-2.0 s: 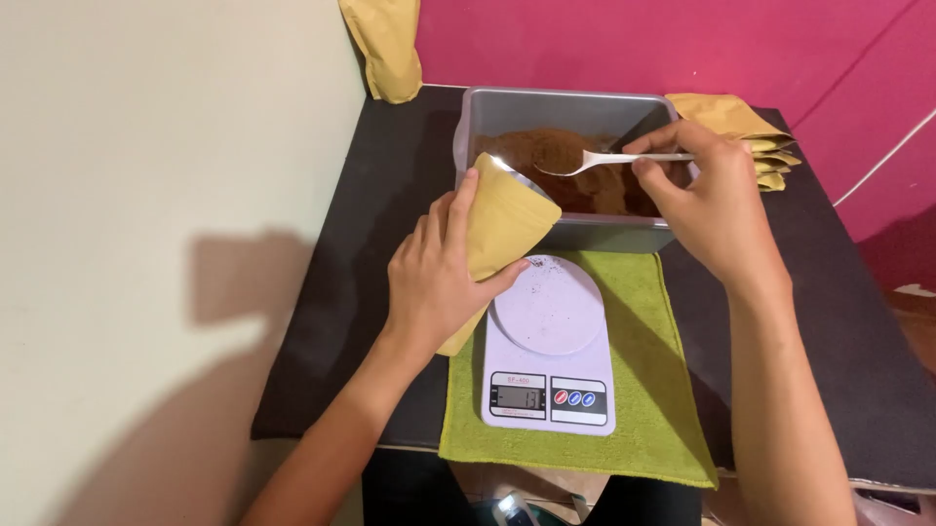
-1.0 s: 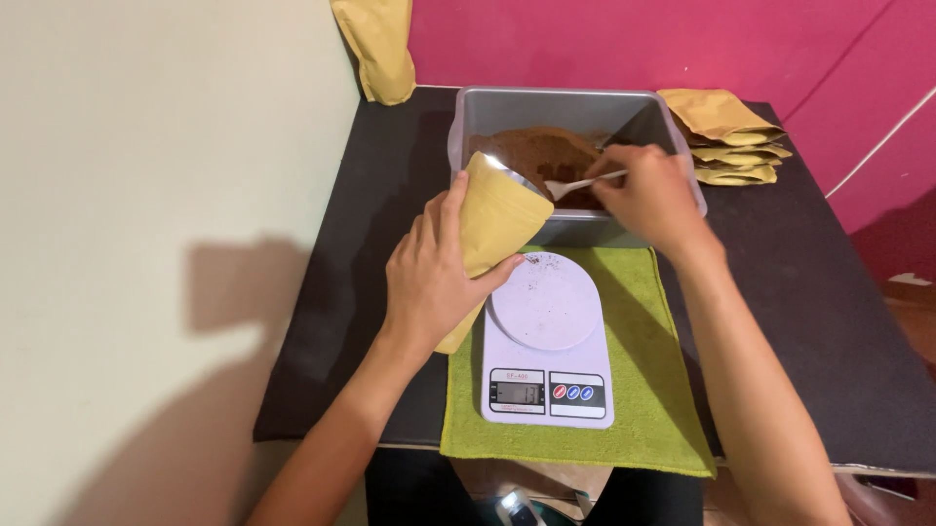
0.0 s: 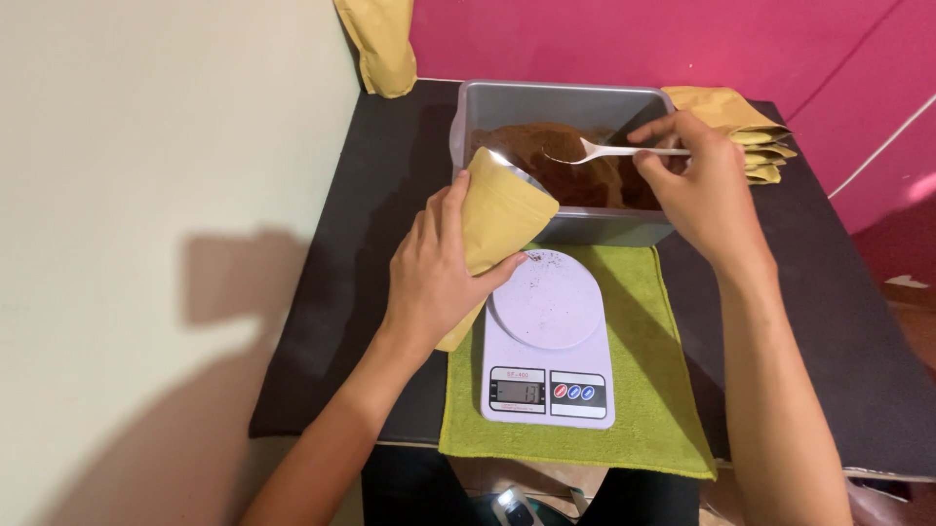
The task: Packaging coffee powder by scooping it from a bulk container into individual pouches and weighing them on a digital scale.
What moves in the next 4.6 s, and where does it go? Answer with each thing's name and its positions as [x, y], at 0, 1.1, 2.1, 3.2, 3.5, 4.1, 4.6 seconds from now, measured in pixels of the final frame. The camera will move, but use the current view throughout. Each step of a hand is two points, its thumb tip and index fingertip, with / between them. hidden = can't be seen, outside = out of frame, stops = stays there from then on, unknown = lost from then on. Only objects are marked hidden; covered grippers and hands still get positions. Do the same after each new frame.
yellow stand-up pouch: [494, 234] [498, 222] [583, 234] stops
white plastic spoon: [614, 150] [611, 165] [627, 172] [634, 172] stops
left hand: [524, 261]/[463, 173] [537, 257]/[461, 147] [472, 192]/[461, 177] [460, 193]/[460, 193] stops
right hand: [642, 164]/[632, 144] [635, 181]/[629, 166] [641, 175]/[638, 169] [642, 177]/[644, 175] stops

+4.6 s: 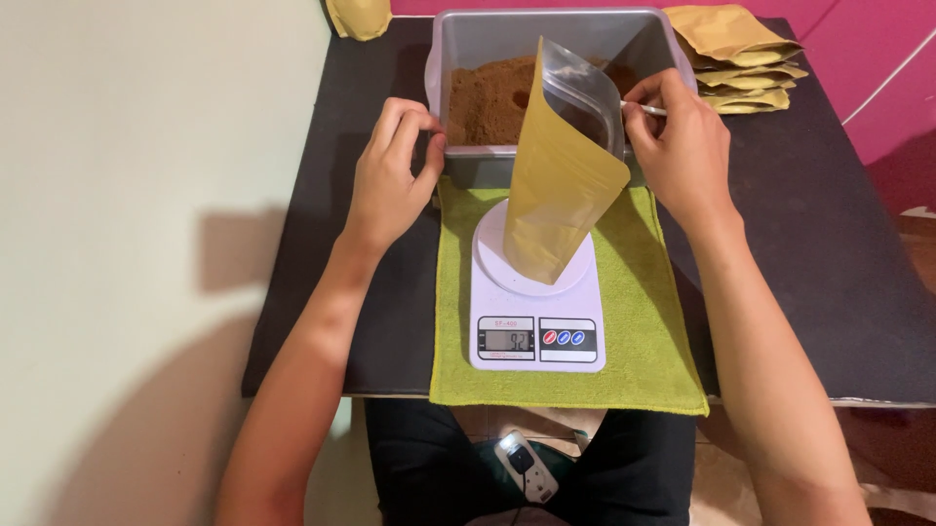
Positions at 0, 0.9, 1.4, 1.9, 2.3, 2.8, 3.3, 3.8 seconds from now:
white plastic spoon: [626, 104] [625, 105] [626, 106] [627, 28] [590, 66] [624, 95] [637, 79] [587, 51]
right hand: [633, 108]/[634, 110] [635, 107]/[634, 108] [634, 110]/[634, 110] [661, 33]/[659, 30] [607, 75]/[603, 62] [652, 82]/[652, 83] [663, 55]/[668, 46] [610, 33]/[617, 38]

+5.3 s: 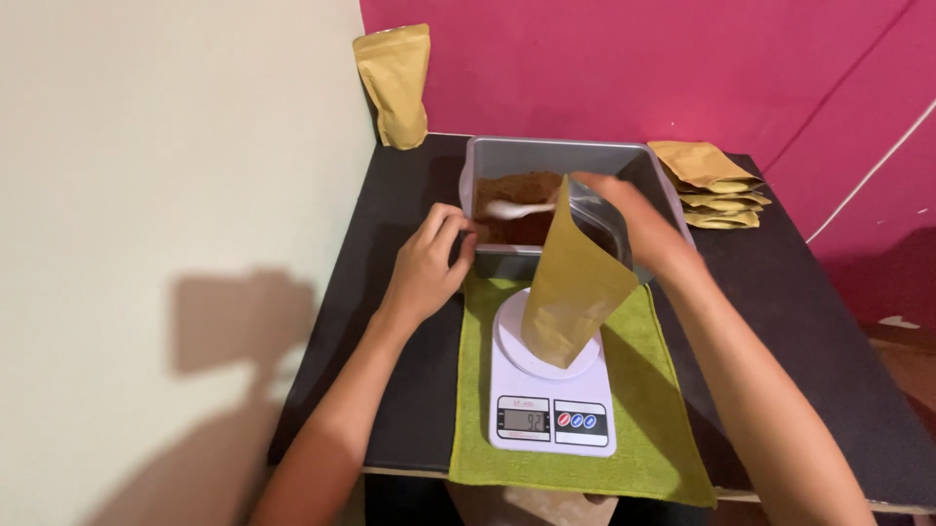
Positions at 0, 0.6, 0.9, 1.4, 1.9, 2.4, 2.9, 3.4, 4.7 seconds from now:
white plastic spoon: [541, 207] [549, 198] [504, 199] [510, 221] [545, 226] [543, 240] [632, 207] [622, 193] [623, 205]
right hand: [556, 205]/[554, 203] [559, 174]/[561, 184] [508, 199]/[513, 195] [515, 217]/[511, 212] [578, 244]/[571, 227] [594, 238]/[578, 225] [640, 207]/[628, 203] [623, 199]/[610, 197] [638, 212]/[634, 191]

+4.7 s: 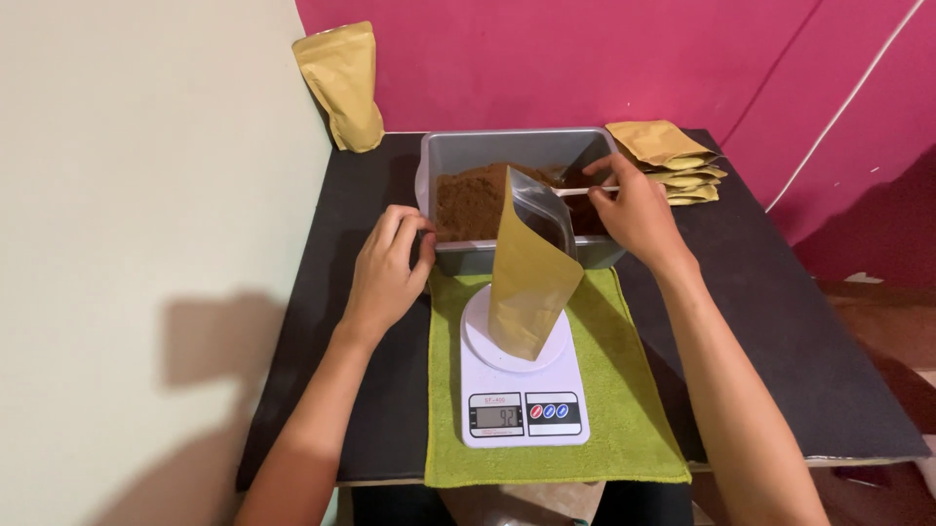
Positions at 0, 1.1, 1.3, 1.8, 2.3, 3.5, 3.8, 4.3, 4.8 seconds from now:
yellow stand-up pouch: [532, 267] [532, 267] [532, 267] [524, 261] [479, 246] [463, 271] stops
white plastic spoon: [579, 191] [585, 194] [581, 194] [578, 194] [575, 193] [571, 196] [562, 196] [528, 222] [562, 188]
left hand: [430, 236]/[430, 234] [480, 267]/[463, 234] [493, 291]/[472, 230] [537, 324]/[476, 214] [506, 291]/[432, 188] [456, 276]/[424, 224] [449, 276]/[428, 226] [446, 276]/[430, 226] [440, 277]/[421, 232]
right hand: [594, 198]/[588, 176] [596, 201]/[587, 193] [596, 203]/[586, 192] [595, 201]/[589, 183] [596, 201]/[589, 185] [593, 204]/[580, 198] [586, 203]/[572, 198] [542, 231]/[528, 224] [592, 197]/[583, 188]

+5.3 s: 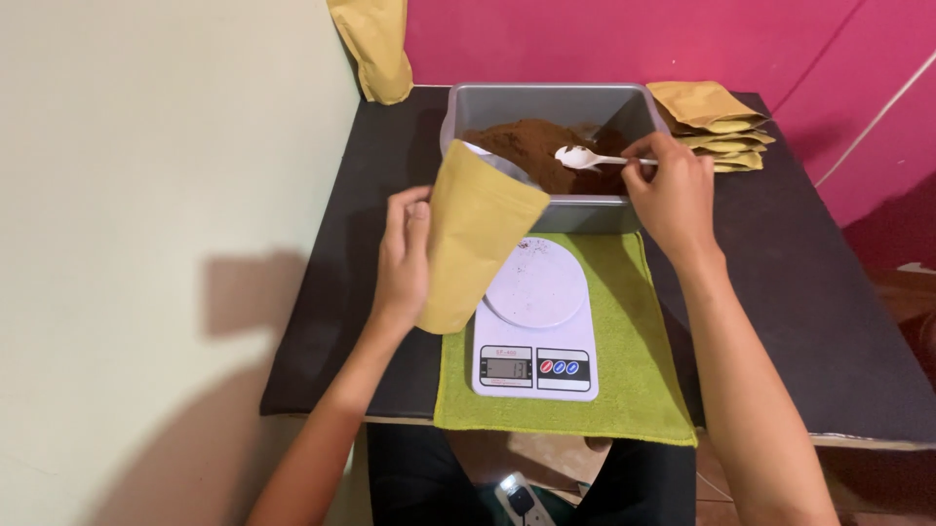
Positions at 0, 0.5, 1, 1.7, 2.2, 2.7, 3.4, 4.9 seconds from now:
yellow stand-up pouch: [475, 234] [483, 180] [557, 207] stops
white plastic spoon: [608, 159] [610, 161] [640, 162] hidden hidden hidden [649, 160] [648, 161]
left hand: [420, 207]/[428, 195] [405, 180]/[417, 181] [451, 183]/[475, 185] [449, 178]/[451, 184] [453, 177]/[452, 184] [451, 177]/[449, 183] [449, 177]/[444, 187] [454, 182]/[453, 183]
right hand: [631, 168]/[626, 162] [629, 169]/[626, 163] [630, 171]/[629, 160] [643, 172]/[637, 175] [637, 163]/[638, 147] [642, 176]/[641, 163] [635, 167]/[631, 154] [635, 168]/[629, 159]

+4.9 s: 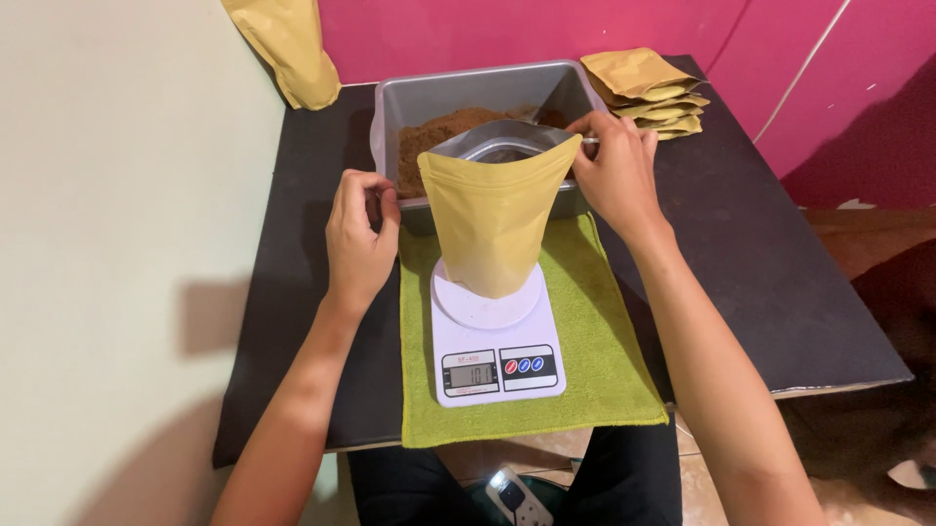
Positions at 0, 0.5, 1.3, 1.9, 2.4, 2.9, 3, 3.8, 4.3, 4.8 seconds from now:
yellow stand-up pouch: [493, 209] [493, 209] [493, 209] [493, 209] [494, 188] [469, 188] [443, 196] [413, 227] stops
white plastic spoon: [588, 140] [586, 141] [593, 141] [584, 142] [577, 143] [558, 144] [558, 144] [557, 135] [554, 121] [501, 126]
left hand: [387, 190]/[386, 192] [398, 197]/[401, 195] [440, 225]/[439, 229] [554, 243]/[384, 201] [516, 236]/[428, 182] [517, 213]/[399, 158] [485, 206]/[371, 148] [453, 243]/[367, 166] [450, 251]/[381, 182] [443, 241]/[366, 182]
right hand: [576, 149]/[568, 141] [574, 150]/[570, 131] [574, 150]/[570, 136] [575, 149]/[566, 147] [579, 147]/[574, 137] [581, 149]/[568, 138] [581, 148]/[569, 137] [580, 141]/[570, 109] [587, 127]/[572, 111] [534, 119]/[515, 122]

